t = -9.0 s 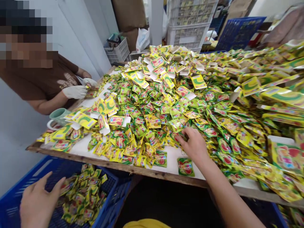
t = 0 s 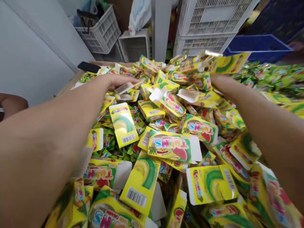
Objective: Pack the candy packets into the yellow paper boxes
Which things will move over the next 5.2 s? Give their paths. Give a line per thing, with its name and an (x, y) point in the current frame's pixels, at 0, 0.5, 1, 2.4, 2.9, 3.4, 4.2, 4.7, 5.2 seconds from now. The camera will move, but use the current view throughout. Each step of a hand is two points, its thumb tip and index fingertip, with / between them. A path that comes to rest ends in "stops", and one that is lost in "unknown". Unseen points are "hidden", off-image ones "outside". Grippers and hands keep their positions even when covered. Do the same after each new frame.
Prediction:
bunch of yellow paper boxes: (164, 111) (132, 170) outside outside stops
left hand: (142, 82)/(139, 91) (72, 187)/(80, 173) unknown

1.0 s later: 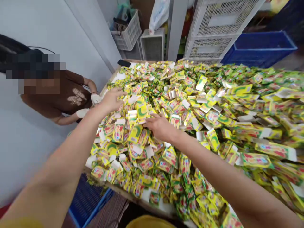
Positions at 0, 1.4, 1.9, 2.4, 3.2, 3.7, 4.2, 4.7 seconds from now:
yellow paper box: hidden (154, 168) (154, 168) (154, 168) (154, 169) (152, 167) (152, 177) (151, 181)
green candy packet: (154, 198) (151, 201) (156, 217) (154, 215) (154, 215) (150, 196) (142, 211) (146, 203)
left hand: (120, 99)/(124, 95) (140, 191)/(139, 181) (119, 200)/(126, 197) (77, 198)/(78, 200) (140, 193)/(141, 184) (141, 190)/(139, 181) (140, 204)/(145, 193) (147, 201)/(149, 195)
right hand: (153, 127)/(144, 126) (154, 200)/(154, 193) (157, 204)/(162, 197) (156, 203)/(161, 197) (156, 201)/(161, 194) (155, 185)/(157, 180) (148, 197)/(152, 190) (153, 200)/(148, 195)

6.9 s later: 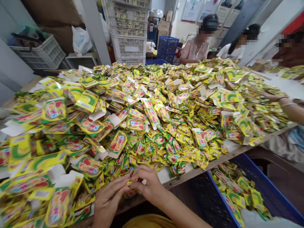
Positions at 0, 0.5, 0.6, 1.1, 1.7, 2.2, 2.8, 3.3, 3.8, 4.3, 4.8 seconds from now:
yellow paper box: (131, 187) outside outside hidden hidden hidden hidden hidden hidden hidden hidden
yellow paper box: (117, 144) (117, 144) (117, 144) (117, 144) (130, 170) (134, 177) (133, 185) (131, 189) (130, 184) (129, 188) (131, 189)
green candy packet: hidden hidden hidden (115, 192) (146, 164) (151, 164) (136, 179) hidden hidden hidden hidden
left hand: (125, 190)/(127, 183) (101, 219)/(106, 210) outside (90, 216)/(96, 216) (122, 175)/(119, 177) (134, 179)/(130, 174) (139, 187)/(139, 176) (130, 188)/(135, 179) (129, 181)/(128, 177) (128, 175)/(130, 171) (133, 189)/(139, 179)
right hand: (128, 187)/(128, 183) (138, 147)/(140, 144) (138, 147)/(142, 147) (114, 191)/(118, 186) (139, 170)/(139, 163) (148, 168)/(146, 163) (141, 178)/(134, 181) (137, 180)/(135, 181) (132, 179)/(132, 176) (131, 177)/(131, 173) (141, 155)/(131, 156)

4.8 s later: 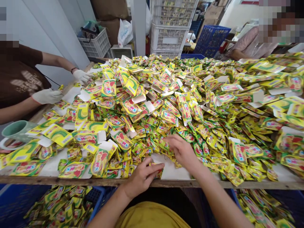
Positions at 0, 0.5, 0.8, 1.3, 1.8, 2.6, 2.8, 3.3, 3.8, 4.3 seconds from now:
yellow paper box: (156, 171) (78, 221) hidden hidden hidden hidden hidden hidden hidden hidden
yellow paper box: (101, 161) (101, 161) (104, 155) (159, 159) (162, 162) (155, 167) (155, 169) (157, 165) (158, 168) (158, 170)
yellow candy packet: hidden hidden hidden (181, 144) (166, 158) hidden hidden hidden hidden hidden
left hand: (157, 172)/(164, 166) (90, 202)/(91, 200) (108, 162)/(97, 151) (159, 169)/(154, 150) (165, 167)/(162, 152) (154, 161)/(159, 156) (158, 166)/(161, 161) (159, 163)/(160, 157) (157, 163)/(158, 158) (158, 167)/(161, 164)
right hand: (170, 146)/(160, 143) (168, 127)/(163, 126) (164, 140)/(159, 144) (175, 143)/(176, 140) (165, 159)/(163, 160) (166, 160)/(165, 157) (163, 166)/(163, 163) (155, 170)/(156, 169) (160, 161)/(157, 160) (162, 166)/(160, 163)

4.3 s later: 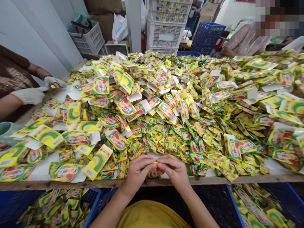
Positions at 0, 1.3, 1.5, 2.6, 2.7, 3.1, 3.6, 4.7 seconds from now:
yellow paper box: (98, 162) (100, 157) (110, 165) (158, 167) (157, 166) (155, 169) (156, 165) (156, 171)
left hand: (155, 166)/(157, 163) (106, 160)/(98, 150) (118, 162)/(116, 152) (160, 162)/(159, 167) (158, 158)/(155, 166) (154, 158)/(158, 157) (161, 161)/(161, 153) (158, 171)/(160, 160)
right hand: (159, 165)/(157, 162) (175, 146)/(168, 137) (172, 139)/(169, 131) (167, 157)/(161, 155) (166, 154)/(162, 152) (168, 160)/(159, 159) (167, 159)/(163, 152) (158, 166)/(159, 167)

